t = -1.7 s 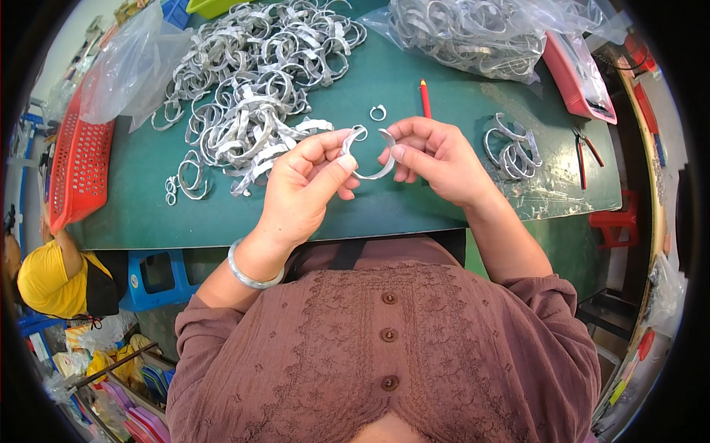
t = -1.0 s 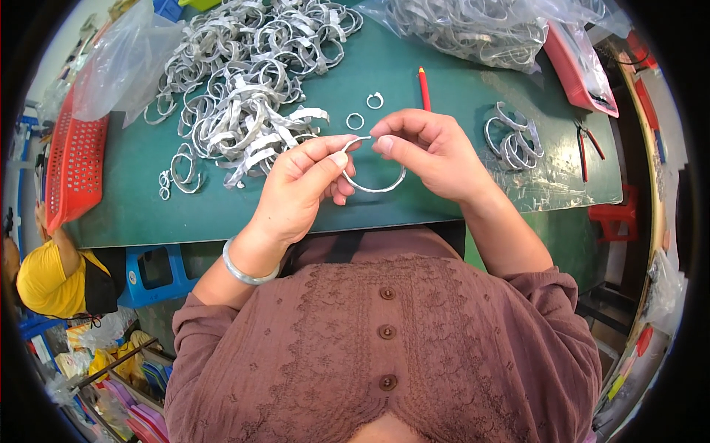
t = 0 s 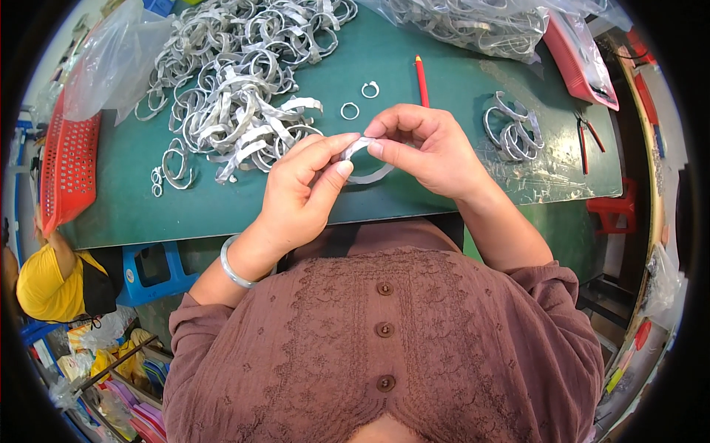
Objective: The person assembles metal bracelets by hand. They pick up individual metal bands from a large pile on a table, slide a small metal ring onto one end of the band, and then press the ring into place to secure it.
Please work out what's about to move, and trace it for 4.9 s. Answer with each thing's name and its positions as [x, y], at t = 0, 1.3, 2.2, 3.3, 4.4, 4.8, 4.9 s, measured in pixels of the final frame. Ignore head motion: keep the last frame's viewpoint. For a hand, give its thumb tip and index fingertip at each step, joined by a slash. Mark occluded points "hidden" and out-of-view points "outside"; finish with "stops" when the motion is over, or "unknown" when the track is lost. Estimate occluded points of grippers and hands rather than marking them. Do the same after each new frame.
silver open metal bracelet: [367, 164] [370, 175] [366, 165] [350, 132] hidden hidden hidden
left hand: [345, 165]/[356, 139] [347, 163]/[358, 148] [331, 146]/[349, 136] [329, 154]/[319, 101] [275, 167]/[283, 151] [268, 168]/[276, 153] [264, 169]/[272, 155]
right hand: [373, 149]/[370, 138] [374, 146]/[367, 144] [403, 116]/[385, 125] [396, 154]/[392, 149] [330, 104]/[325, 84] [314, 106]/[318, 99] [328, 100]/[329, 96]

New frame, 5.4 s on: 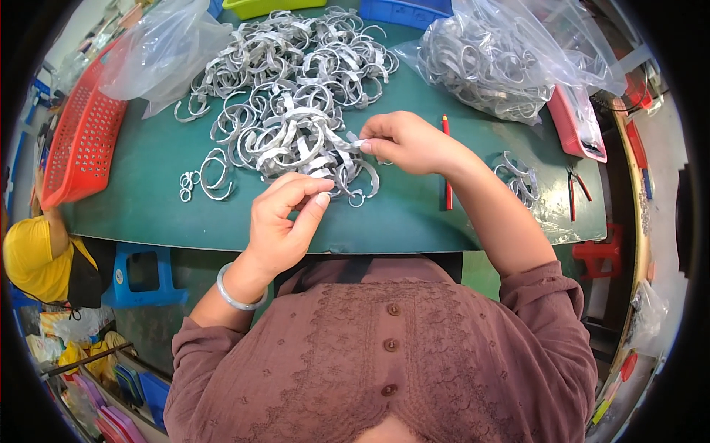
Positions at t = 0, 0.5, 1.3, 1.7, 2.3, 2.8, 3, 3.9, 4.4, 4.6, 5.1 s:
silver open metal bracelet: [355, 143] [358, 122] [379, 81] [370, 108] [385, 140] [384, 154] [384, 156] [380, 159] stops
left hand: [321, 198]/[329, 186] [324, 196]/[333, 187] [330, 196]/[337, 186] [344, 167]/[346, 141] [354, 154]/[357, 140] [350, 158]/[357, 143] [344, 156]/[355, 141] [344, 158]/[351, 142] [344, 164]/[352, 143] [347, 168]/[353, 145] [349, 171]/[352, 142]
right hand: [365, 147]/[369, 144] [371, 124]/[373, 126] [379, 75]/[375, 89] [396, 117]/[383, 124] [394, 166]/[377, 156] [420, 148]/[402, 142] [419, 150]/[401, 143] [416, 154]/[397, 150] [412, 164]/[400, 149] [413, 170]/[404, 152] [413, 180]/[409, 160]

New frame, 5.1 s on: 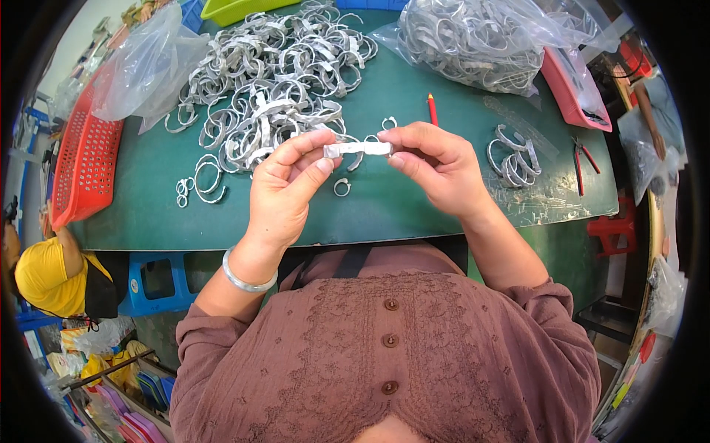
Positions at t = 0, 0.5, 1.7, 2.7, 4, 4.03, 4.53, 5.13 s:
silver open metal bracelet: hidden hidden hidden hidden [400, 91] [399, 92] [395, 105] [396, 125]
left hand: [326, 161]/[328, 131] [325, 169]/[305, 113] [301, 176]/[306, 152] [317, 163]/[325, 146] [358, 80]/[374, 77] [357, 80]/[374, 76] [371, 102]/[381, 97] [367, 104]/[379, 107]
right hand: [394, 163]/[386, 143] [399, 178]/[388, 168] outside [513, 20]/[510, 17] [441, 73]/[428, 80] [439, 74]/[424, 81] [402, 91]/[393, 82] [393, 94]/[389, 101]

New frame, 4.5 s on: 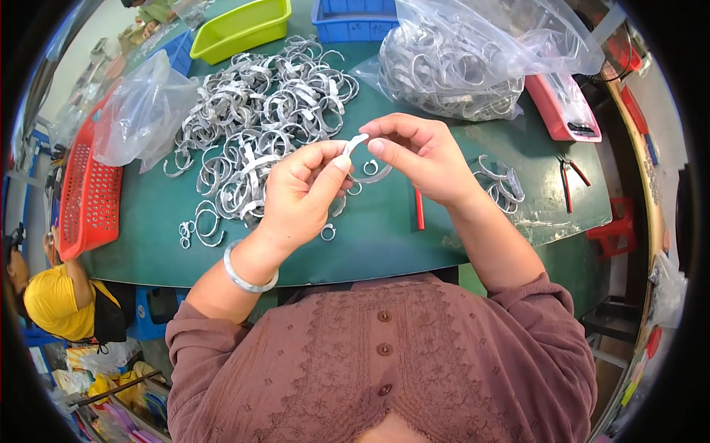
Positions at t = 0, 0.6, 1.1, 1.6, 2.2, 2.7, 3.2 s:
silver open metal bracelet: [367, 159] [371, 176] [371, 180] [365, 175] [363, 175] [361, 186] [359, 188]
left hand: [343, 160]/[354, 152] [342, 159]/[354, 159] [339, 158]/[353, 163] [345, 166]/[354, 162] [349, 176]/[354, 169] [353, 187]/[352, 188] [352, 195]/[354, 192]
right hand: [373, 146]/[366, 134] [366, 147]/[364, 152] [368, 148]/[364, 153] [367, 152]/[362, 153] [367, 157]/[359, 154] [359, 168]/[348, 166] [357, 179]/[349, 174]

